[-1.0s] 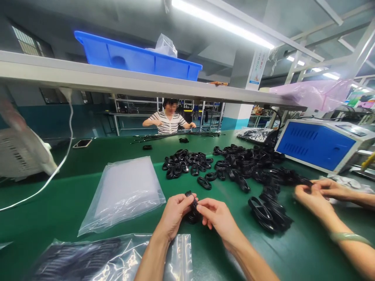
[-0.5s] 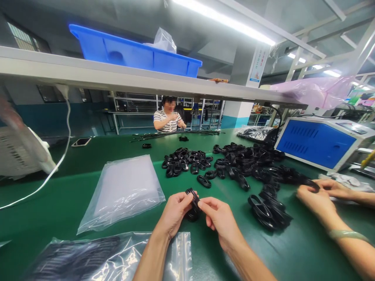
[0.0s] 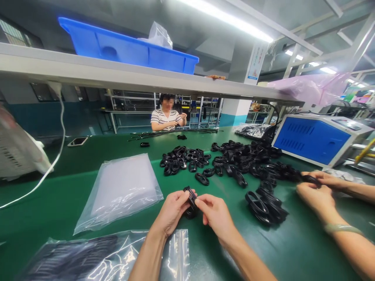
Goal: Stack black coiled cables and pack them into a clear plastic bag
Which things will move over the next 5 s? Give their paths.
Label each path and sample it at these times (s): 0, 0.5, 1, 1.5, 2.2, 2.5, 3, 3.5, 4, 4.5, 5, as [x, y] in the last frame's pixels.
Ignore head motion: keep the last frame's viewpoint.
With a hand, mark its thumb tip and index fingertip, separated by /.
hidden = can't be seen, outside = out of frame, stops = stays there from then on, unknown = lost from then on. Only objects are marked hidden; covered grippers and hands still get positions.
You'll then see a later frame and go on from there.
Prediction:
left hand: [191, 191]/[196, 196] [190, 190]/[195, 195] [186, 189]/[191, 194] [186, 188]/[191, 193] [194, 192]/[199, 199] [196, 193]/[203, 196] [197, 196]/[204, 192] [202, 202]/[206, 194] [199, 206]/[198, 195] [197, 200]/[194, 193] [193, 194]/[190, 188]
right hand: [195, 199]/[194, 206] [194, 199]/[196, 205] [198, 196]/[199, 203] [193, 201]/[194, 206] [194, 203]/[194, 206] [195, 204]/[194, 205] [194, 202]/[192, 203] [196, 199]/[193, 200] [197, 200]/[196, 203] [197, 199]/[195, 203] [205, 191]/[202, 188]

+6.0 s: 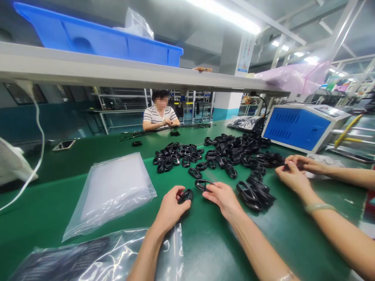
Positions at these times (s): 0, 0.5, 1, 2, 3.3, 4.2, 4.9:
black coiled cable: [204, 185] [190, 194] [182, 195] [182, 195] [181, 199] stops
small stack of black coiled cables: [185, 197] [182, 193] [177, 196] [177, 197] stops
black coiled cable: [195, 173] [195, 173] [195, 173] [195, 173] [191, 174] [196, 185] [198, 185]
left hand: [191, 200]/[187, 190] [187, 190]/[183, 182] [180, 191]/[176, 182] [186, 206]/[180, 184] [183, 208]/[182, 184] [187, 206]/[187, 187] [188, 206]/[186, 187]
right hand: [205, 184]/[211, 186] [190, 190]/[193, 187] [188, 197]/[186, 194] [189, 199]/[185, 196] [192, 176]/[194, 176] [203, 184]/[202, 184] [205, 183]/[202, 184]

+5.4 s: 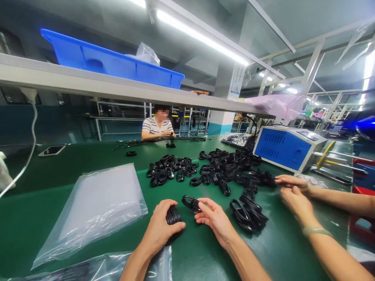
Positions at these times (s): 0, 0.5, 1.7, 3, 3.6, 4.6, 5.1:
black coiled cable: [192, 204] [191, 205] [193, 207] [196, 206] [200, 208] [199, 204] [201, 203]
left hand: [182, 224]/[179, 206] [182, 224]/[178, 206] [191, 214]/[192, 216] [193, 215]/[193, 221] [197, 213]/[197, 220] [196, 213]/[190, 216] [198, 211]/[192, 216]
right hand: [199, 202]/[197, 202] [198, 203]/[195, 202] [200, 202]/[195, 195] [199, 201]/[198, 210] [201, 199]/[202, 212] [195, 203]/[195, 210] [199, 202]/[195, 207]

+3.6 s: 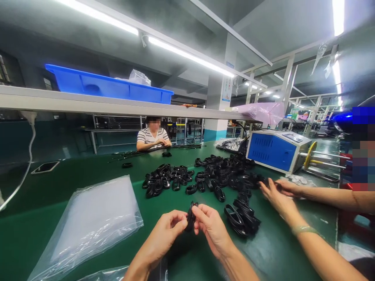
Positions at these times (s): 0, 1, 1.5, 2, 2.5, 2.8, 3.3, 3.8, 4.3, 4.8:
black coiled cable: [192, 215] [190, 211] [192, 210] [193, 213] [191, 215] [193, 214] [193, 214] [188, 219] stops
left hand: [189, 221]/[190, 228] [189, 220]/[184, 224] [190, 218]/[185, 223] [191, 218]/[189, 223] [190, 225]/[187, 232] [192, 225]/[187, 230] [193, 226]/[188, 230] [188, 212]/[187, 216] [187, 211]/[190, 217] [188, 211]/[190, 219]
right hand: [193, 207]/[195, 219] [187, 210]/[188, 217] [191, 209]/[188, 214] [192, 210]/[192, 218] [191, 211]/[191, 220] [193, 211]/[192, 219] [192, 210]/[196, 218] [187, 217]/[187, 221] [185, 221]/[186, 227] [184, 221]/[188, 225]

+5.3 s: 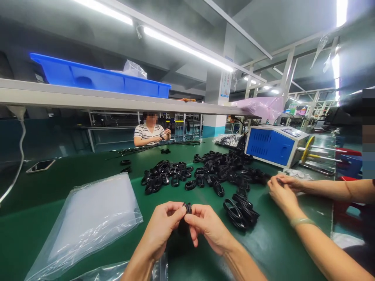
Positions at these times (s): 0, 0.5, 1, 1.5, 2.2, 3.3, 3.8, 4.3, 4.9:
black coiled cable: [186, 216] [184, 220] [175, 215] [180, 214] [187, 211] [188, 210] [188, 213] [188, 217] [189, 218]
left hand: [189, 205]/[190, 212] [186, 209]/[183, 220] [178, 200]/[177, 211] [175, 198]/[175, 208] [193, 222]/[196, 214] [194, 222]/[192, 223] [193, 223]/[194, 226] [196, 229]/[192, 233] [198, 228]/[191, 233]
right hand: [185, 217]/[187, 222] [185, 216]/[188, 223] [176, 224]/[182, 231] [182, 219]/[192, 226] [193, 202]/[196, 216] [192, 204]/[194, 218] [192, 207]/[194, 220] [190, 210]/[193, 224] [189, 209]/[194, 223]

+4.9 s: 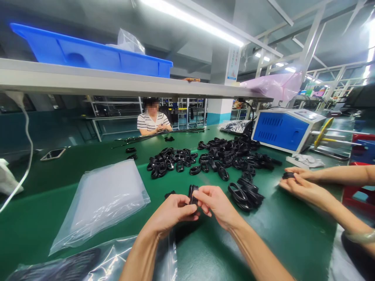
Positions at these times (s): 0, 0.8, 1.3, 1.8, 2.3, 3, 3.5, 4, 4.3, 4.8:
black coiled cable: [193, 198] [196, 195] [196, 197] [195, 198] [193, 198] [196, 198] [193, 204] [192, 202] [190, 207] [189, 208]
left hand: [202, 207]/[195, 212] [201, 200]/[197, 203] [198, 199]/[198, 206] [201, 206]/[196, 209] [202, 207]/[192, 207] [199, 202]/[202, 208] [196, 220]/[192, 216] [194, 204]/[192, 214] [192, 198]/[192, 191] [189, 196]/[194, 196]
right hand: [193, 190]/[198, 203] [195, 187]/[202, 199] [196, 188]/[204, 200] [194, 193]/[202, 203] [193, 195]/[198, 202] [197, 190]/[205, 199] [194, 202]/[197, 206] [194, 196]/[200, 204] [193, 200]/[199, 208] [192, 199]/[198, 209]

